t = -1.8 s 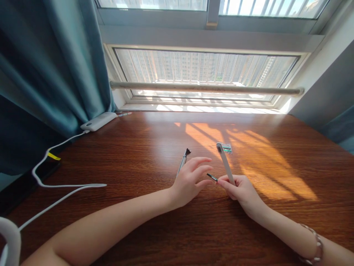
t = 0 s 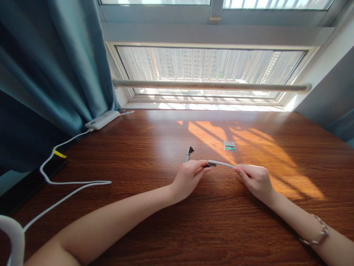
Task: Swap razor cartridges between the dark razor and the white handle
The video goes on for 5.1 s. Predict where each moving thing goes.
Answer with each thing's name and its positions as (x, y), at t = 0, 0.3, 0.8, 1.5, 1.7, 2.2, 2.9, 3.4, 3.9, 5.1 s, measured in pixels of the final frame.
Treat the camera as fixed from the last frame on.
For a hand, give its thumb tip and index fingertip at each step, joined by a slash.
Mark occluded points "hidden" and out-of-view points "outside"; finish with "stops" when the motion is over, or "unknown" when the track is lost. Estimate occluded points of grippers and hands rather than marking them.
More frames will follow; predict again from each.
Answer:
white toothbrush: (229, 166) (230, 165) (232, 161) (231, 161) (230, 164) (233, 161) (232, 162) (230, 165) (227, 171) (231, 158)
black and green razor cartridge: (209, 166) (209, 167) (209, 167) (210, 164) (209, 165) (210, 165) (206, 161) (204, 164) (207, 173) (213, 185)
left hand: (209, 171)/(212, 167) (210, 172)/(213, 167) (210, 171)/(213, 168) (210, 168)/(214, 169) (210, 169)/(214, 171) (210, 169)/(214, 171) (207, 166)/(210, 158) (206, 166)/(208, 163) (214, 178)/(215, 172) (219, 192)/(219, 184)
right hand: (237, 170)/(234, 172) (237, 170)/(234, 169) (238, 168)/(236, 168) (238, 167)/(236, 168) (237, 170)/(235, 169) (238, 169)/(236, 169) (238, 169)/(237, 167) (237, 171)/(236, 169) (234, 176)/(231, 174) (237, 165)/(230, 162)

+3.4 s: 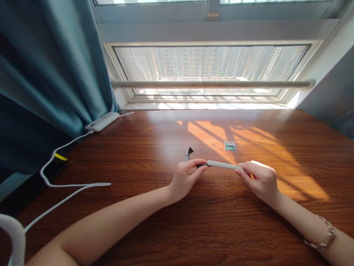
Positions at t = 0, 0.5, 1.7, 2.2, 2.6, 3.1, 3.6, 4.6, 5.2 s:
white toothbrush: (229, 166) (225, 174) (230, 159) (231, 166) (229, 162) (233, 160) (231, 156) stops
black and green razor cartridge: (203, 165) (206, 174) (213, 186) (212, 186) (213, 186) (213, 186) (210, 177) (206, 169) (206, 164)
left hand: (206, 167)/(208, 164) (213, 180)/(214, 174) (218, 194)/(219, 186) (218, 193)/(218, 185) (218, 194)/(218, 186) (218, 194)/(217, 186) (217, 183)/(217, 179) (206, 163)/(208, 171) (206, 161)/(211, 167)
right hand: (237, 172)/(237, 170) (234, 177)/(232, 175) (238, 165)/(230, 163) (233, 177)/(224, 170) (229, 190)/(222, 164) (231, 191)/(226, 162) (232, 182)/(227, 167) (205, 176)/(202, 160) (207, 171)/(204, 157)

